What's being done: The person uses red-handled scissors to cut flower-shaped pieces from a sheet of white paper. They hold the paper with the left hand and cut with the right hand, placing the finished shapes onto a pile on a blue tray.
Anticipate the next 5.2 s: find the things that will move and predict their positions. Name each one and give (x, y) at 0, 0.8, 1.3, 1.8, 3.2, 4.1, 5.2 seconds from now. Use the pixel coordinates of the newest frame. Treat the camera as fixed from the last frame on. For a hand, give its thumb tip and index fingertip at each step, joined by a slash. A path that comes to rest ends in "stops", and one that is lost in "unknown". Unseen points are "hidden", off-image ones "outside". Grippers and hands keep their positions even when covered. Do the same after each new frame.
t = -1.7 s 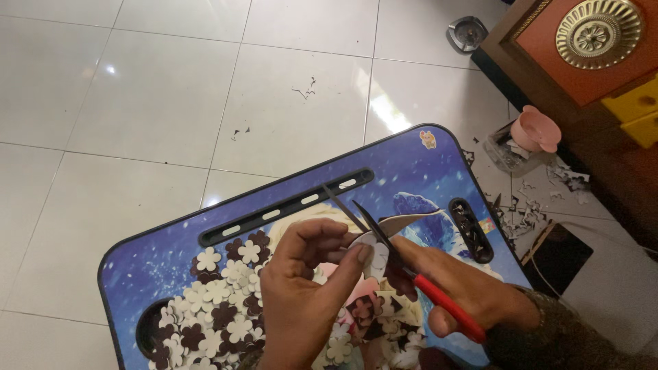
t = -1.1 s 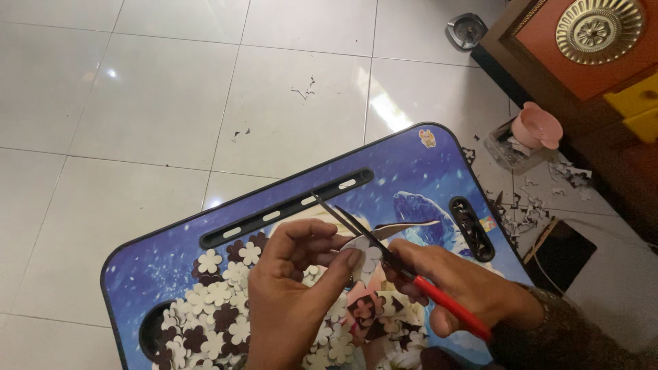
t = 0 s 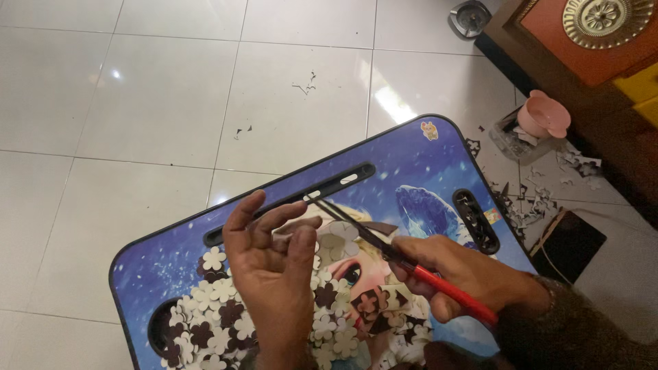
white paper flower piece: (339, 239) (348, 227) (342, 221) (335, 222) (358, 229) (348, 227) (358, 226)
left hand: (308, 228)/(259, 196) (353, 235)/(309, 193) (341, 236)/(295, 190) (325, 233)/(278, 190) (367, 236)/(335, 198) (334, 236)/(285, 198) (359, 238)/(323, 197)
right hand: (449, 294)/(408, 280) (439, 301)/(372, 243) (441, 305)/(382, 258) (432, 315)/(409, 278) (454, 292)/(363, 231) (432, 309)/(371, 257) (450, 294)/(368, 227)

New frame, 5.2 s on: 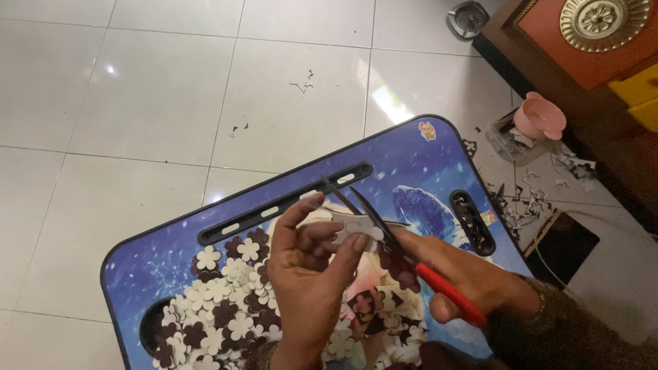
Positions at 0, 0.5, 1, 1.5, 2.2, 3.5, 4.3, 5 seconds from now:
red-handled scissors: (407, 260) (406, 260) (402, 256) (400, 259) (397, 264) (394, 264) (396, 256) (395, 259)
white paper flower piece: (356, 228) (363, 232) (359, 231) (359, 240) (348, 242) (336, 231) (338, 216) (342, 223)
left hand: (357, 240)/(320, 198) (374, 243)/(353, 220) (366, 241)/(353, 223) (365, 242)/(348, 226) (352, 250)/(328, 218) (340, 244)/(307, 216) (338, 229)/(306, 211) (336, 236)/(302, 213)
right hand: (448, 298)/(365, 228) (437, 307)/(367, 246) (426, 300)/(391, 260) (430, 309)/(364, 222) (426, 318)/(389, 263) (425, 311)/(395, 273) (418, 300)/(395, 269) (420, 305)/(395, 264)

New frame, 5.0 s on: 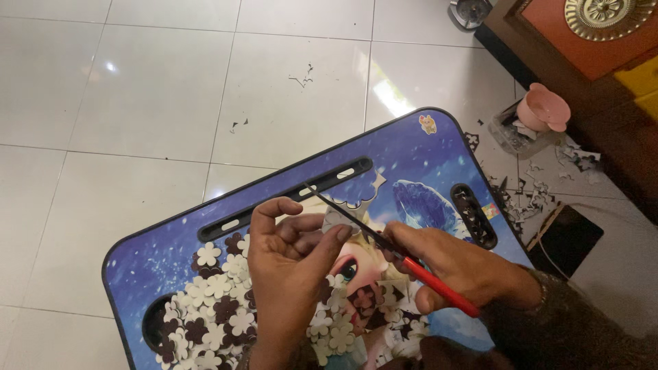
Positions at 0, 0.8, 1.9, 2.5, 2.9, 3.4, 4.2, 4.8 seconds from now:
red-handled scissors: (396, 254) (393, 258) (398, 248) stops
white paper flower piece: (341, 218) (342, 218) (362, 219) (354, 216) (366, 220) (361, 219) (359, 221) (349, 214)
left hand: (336, 231)/(301, 209) (318, 225)/(282, 207) (370, 232)/(353, 219) (356, 223)/(338, 210) (367, 225)/(352, 212) (358, 225)/(339, 207) (358, 224)/(342, 210) (343, 222)/(324, 207)
right hand: (420, 301)/(396, 259) (423, 304)/(400, 272) (425, 297)/(364, 234) (410, 290)/(372, 248) (424, 285)/(360, 220) (424, 282)/(374, 216) (418, 287)/(378, 228) (409, 282)/(385, 253)

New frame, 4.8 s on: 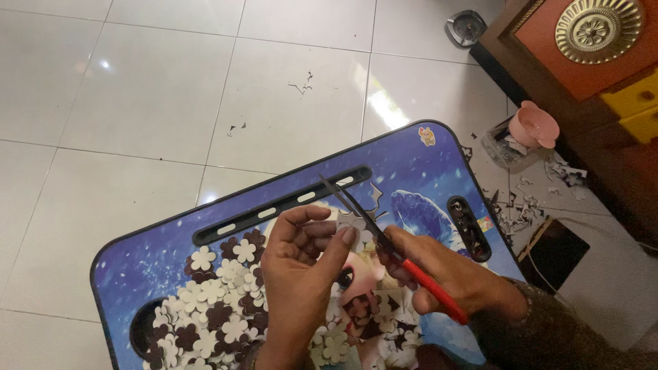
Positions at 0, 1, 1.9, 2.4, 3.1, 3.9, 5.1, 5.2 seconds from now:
white paper flower piece: (352, 224) (339, 221) (343, 227) (343, 227) (353, 231) (358, 236) (359, 227) (362, 231)
left hand: (346, 232)/(328, 216) (344, 230)/(315, 203) (341, 238)/(312, 204) (336, 235)/(298, 202) (335, 238)/(292, 198) (346, 234)/(313, 199) (358, 236)/(347, 222) (360, 233)/(350, 222)
right hand: (413, 293)/(385, 264) (414, 298)/(374, 250) (419, 305)/(385, 269) (415, 301)/(379, 269) (420, 310)/(392, 274) (436, 306)/(380, 266) (421, 302)/(391, 261) (430, 301)/(380, 250)

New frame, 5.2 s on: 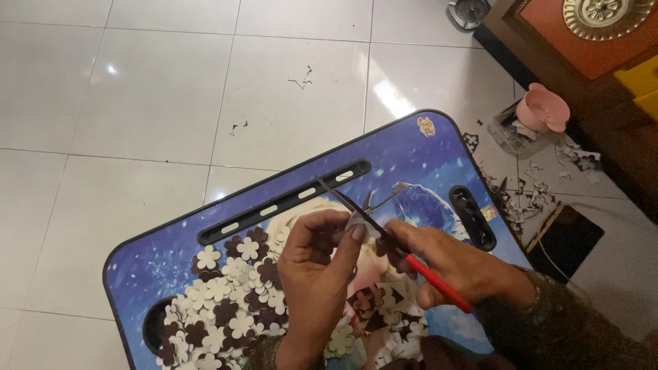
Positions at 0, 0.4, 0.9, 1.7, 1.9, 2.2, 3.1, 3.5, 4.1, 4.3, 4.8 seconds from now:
white paper flower piece: (359, 226) (372, 234) (370, 231) (356, 228) (347, 226) (351, 217) (350, 219) (342, 218) (347, 220) (350, 222) (344, 219)
left hand: (356, 229)/(346, 217) (370, 239)/(364, 223) (364, 238)/(356, 216) (343, 234)/(331, 208) (335, 225)/(319, 202) (351, 221)/(318, 191) (349, 226)/(318, 189) (337, 222)/(302, 188) (348, 227)/(313, 188) (352, 228)/(316, 187) (340, 227)/(299, 187)
right hand: (425, 297)/(379, 244) (421, 296)/(374, 221) (425, 287)/(371, 228) (426, 291)/(393, 248) (419, 290)/(394, 258) (399, 291)/(385, 252) (409, 285)/(384, 238) (409, 291)/(401, 259) (410, 289)/(380, 238) (411, 289)/(375, 234) (417, 289)/(400, 257)

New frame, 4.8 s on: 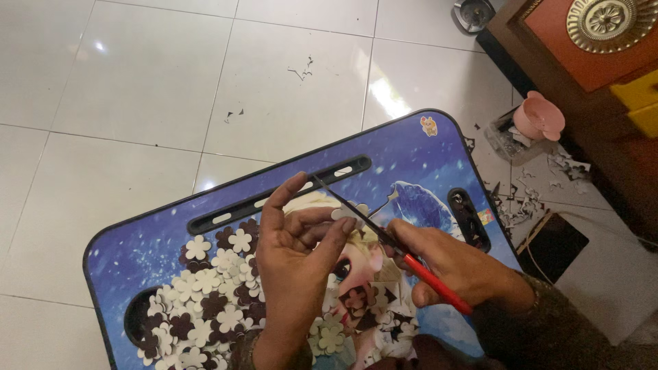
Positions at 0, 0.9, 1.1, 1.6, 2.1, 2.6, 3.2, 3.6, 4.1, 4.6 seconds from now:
red-handled scissors: (397, 250) (396, 247) (399, 248) (402, 247) (401, 248) (398, 249) (396, 256) (391, 260) (389, 243) (379, 230)
white paper flower piece: (347, 217) (353, 219) (357, 221) (366, 222) (370, 221) (367, 227) (366, 239) (353, 243) (340, 236) (329, 229)
left hand: (342, 225)/(301, 182) (350, 227)/(316, 184) (356, 226)/(321, 181) (365, 230)/(340, 190) (369, 230)/(350, 196) (359, 225)/(331, 185) (357, 236)/(323, 188) (351, 244)/(314, 181) (331, 237)/(293, 179) (318, 232)/(281, 173)
right hand: (420, 293)/(398, 258) (413, 297)/(375, 240) (419, 292)/(370, 244) (418, 290)/(366, 232) (416, 291)/(378, 243) (411, 294)/(382, 250) (415, 300)/(377, 246) (412, 311)/(389, 260) (409, 287)/(385, 252) (387, 269)/(384, 238)

